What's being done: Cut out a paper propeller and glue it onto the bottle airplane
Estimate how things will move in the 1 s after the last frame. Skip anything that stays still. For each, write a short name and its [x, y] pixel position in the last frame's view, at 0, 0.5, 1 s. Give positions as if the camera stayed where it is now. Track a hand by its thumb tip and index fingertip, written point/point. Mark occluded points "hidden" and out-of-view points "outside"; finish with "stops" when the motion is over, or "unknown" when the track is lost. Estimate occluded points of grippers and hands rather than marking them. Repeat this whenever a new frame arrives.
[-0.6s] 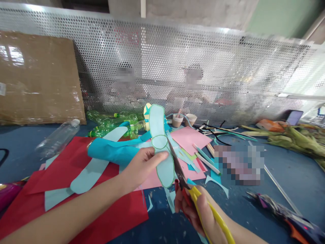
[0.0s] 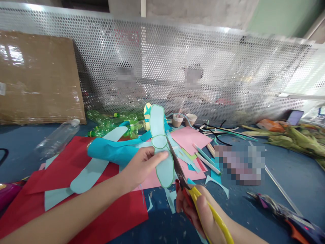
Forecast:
left hand: [173, 152]/[167, 167] [168, 147]/[164, 163] [166, 145]/[162, 162]

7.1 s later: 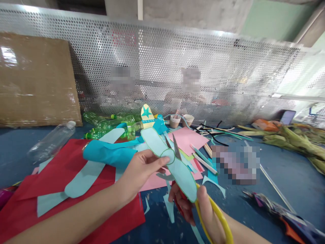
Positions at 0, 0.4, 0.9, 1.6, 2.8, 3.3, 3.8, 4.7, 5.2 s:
scissors with red and yellow handles: [196, 198] [195, 197] [196, 197] [195, 191] [190, 188] [189, 188] [187, 186] [190, 187] [188, 181]
left hand: [174, 158]/[170, 161] [175, 159]/[172, 160] [173, 157]/[170, 160] [171, 155]/[168, 160] [167, 151]/[169, 156] [168, 151]/[170, 156] [169, 153]/[168, 159] [169, 155]/[170, 161] [165, 149]/[167, 152]
right hand: [197, 185]/[169, 197] [198, 184]/[169, 203] [198, 183]/[170, 203] [199, 182]/[176, 205] [191, 180]/[175, 209] [194, 182]/[178, 207] [191, 185]/[178, 202] [192, 182]/[186, 203] [185, 174]/[185, 196]

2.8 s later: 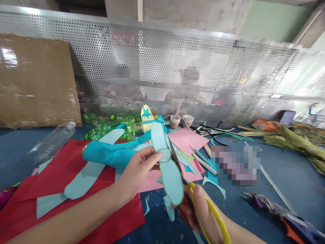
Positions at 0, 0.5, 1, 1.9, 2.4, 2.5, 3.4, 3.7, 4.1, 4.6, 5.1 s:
light blue paper propeller: [165, 157] [165, 156] [165, 156] [167, 159] [164, 155] [159, 151] [171, 164] [172, 167] [178, 166] [176, 163] [176, 173]
scissors with red and yellow handles: [190, 189] [189, 189] [187, 187] [190, 189] [188, 182] [186, 172] [198, 164] stops
blue paper-wrapped bottle airplane: [109, 155] [109, 155] [109, 155] [109, 155] [109, 155] [109, 155] [109, 155] [109, 155] [112, 150] [111, 154] [135, 162]
left hand: [167, 152]/[169, 156] [168, 152]/[170, 157] [169, 154]/[168, 160] [169, 155]/[170, 161] [165, 150]/[167, 153] [163, 147]/[163, 150] [173, 164]/[163, 173] [173, 168]/[168, 175] [145, 156]/[146, 143] [144, 165]/[145, 157] [176, 188]/[167, 163]
right hand: [191, 181]/[175, 210] [194, 183]/[178, 208] [191, 186]/[178, 203] [192, 183]/[186, 204] [185, 175]/[185, 197] [177, 173]/[188, 189] [181, 164]/[180, 164] [177, 171]/[178, 174] [179, 164]/[185, 165] [180, 165]/[181, 166] [179, 171]/[178, 169]

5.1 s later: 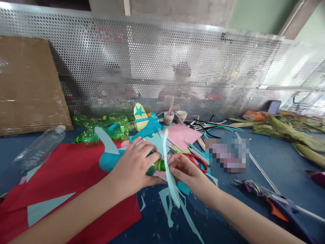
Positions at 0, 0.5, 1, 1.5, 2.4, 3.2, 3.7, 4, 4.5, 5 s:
light blue paper propeller: [168, 168] [167, 177] [168, 180] [173, 174] [182, 184] [174, 179] [173, 181] stops
blue paper-wrapped bottle airplane: [127, 161] [124, 162] [124, 161] [127, 162] [132, 157] stops
dark blue hot glue gun: [272, 200] [272, 200] [272, 200] [272, 200] [272, 200] [278, 199] [223, 186] [218, 196] [211, 204] [208, 202]
left hand: [169, 182]/[160, 160] [165, 181]/[158, 166] [161, 175]/[165, 163] [165, 172]/[170, 165] [180, 187]/[178, 197] [179, 179]/[175, 169] [179, 181]/[177, 170] [179, 181]/[179, 172] [179, 184]/[175, 169] [177, 185]/[176, 170]
right hand: [170, 166]/[170, 165] [167, 175]/[166, 172] [169, 177]/[166, 173] [176, 171]/[172, 173] [204, 145]/[203, 149] [263, 201]/[282, 208] [223, 197]/[218, 189] [206, 205]/[200, 200] [207, 220]/[203, 207] [204, 218]/[199, 205]

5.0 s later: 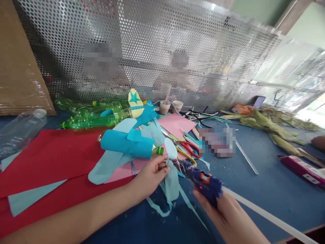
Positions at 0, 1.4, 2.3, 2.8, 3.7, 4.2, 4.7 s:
light blue paper propeller: [171, 167] [172, 165] [173, 165] [173, 165] [173, 167] [170, 175] [170, 181]
dark blue hot glue gun: [204, 182] [205, 180] [208, 185] [209, 184] [210, 181] [221, 157] [227, 156]
left hand: [175, 169]/[172, 157] [175, 170]/[172, 157] [177, 173]/[172, 157] [176, 172]/[176, 162] [176, 172]/[175, 159] [167, 183]/[166, 168] [166, 186]/[165, 173]
right hand: [198, 195]/[193, 186] [202, 198]/[194, 189] [209, 206]/[197, 194] [211, 208]/[200, 197] [209, 202]/[200, 193] [210, 160]/[204, 165] [212, 158]/[205, 165]

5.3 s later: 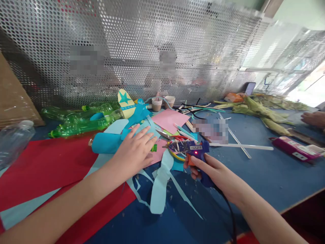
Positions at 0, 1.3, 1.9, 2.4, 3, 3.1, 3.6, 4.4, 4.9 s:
left hand: [153, 154]/[158, 143] [150, 147]/[152, 138] [149, 146]/[152, 138] [149, 147]/[153, 138] [151, 147]/[153, 140] [150, 147]/[153, 139] [148, 147]/[152, 136] stops
right hand: [189, 154]/[188, 165] [189, 160]/[186, 173] [189, 159]/[187, 175] [189, 158]/[187, 174] [190, 158]/[187, 173] [190, 158]/[188, 174] [190, 161]/[189, 180] [192, 165]/[192, 184] [190, 163]/[189, 181]

